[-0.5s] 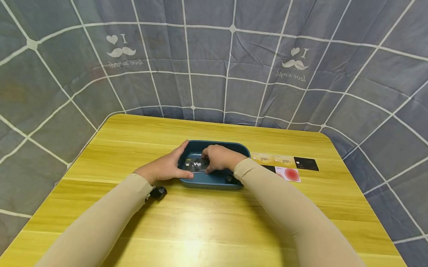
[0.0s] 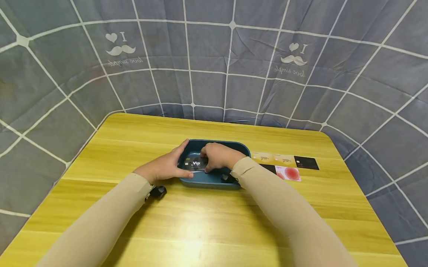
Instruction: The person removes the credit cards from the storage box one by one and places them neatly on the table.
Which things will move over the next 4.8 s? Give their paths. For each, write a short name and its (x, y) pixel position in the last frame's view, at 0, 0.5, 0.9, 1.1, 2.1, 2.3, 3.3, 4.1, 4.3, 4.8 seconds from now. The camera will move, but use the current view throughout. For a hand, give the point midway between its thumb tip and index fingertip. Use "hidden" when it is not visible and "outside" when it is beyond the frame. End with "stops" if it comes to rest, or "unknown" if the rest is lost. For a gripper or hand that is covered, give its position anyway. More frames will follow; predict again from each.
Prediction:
black VIP card: (195, 164) (195, 162) (198, 160) (199, 157) (226, 146) (244, 146) (310, 168) (314, 174) stops
right hand: (200, 165) (200, 163) (203, 161) (204, 160) (232, 149) (250, 149) (315, 171) (321, 177) stops

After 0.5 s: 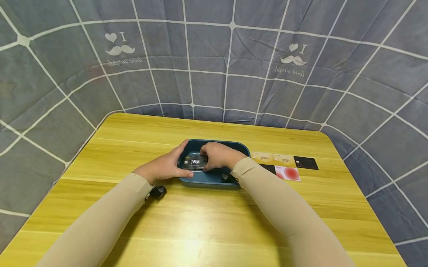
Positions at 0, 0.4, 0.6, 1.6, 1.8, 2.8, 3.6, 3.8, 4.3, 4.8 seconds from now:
black VIP card: (195, 162) (198, 160) (199, 157) (226, 147) (244, 146) (309, 168) (314, 174) stops
right hand: (200, 163) (203, 161) (204, 160) (232, 149) (250, 150) (314, 171) (320, 177) stops

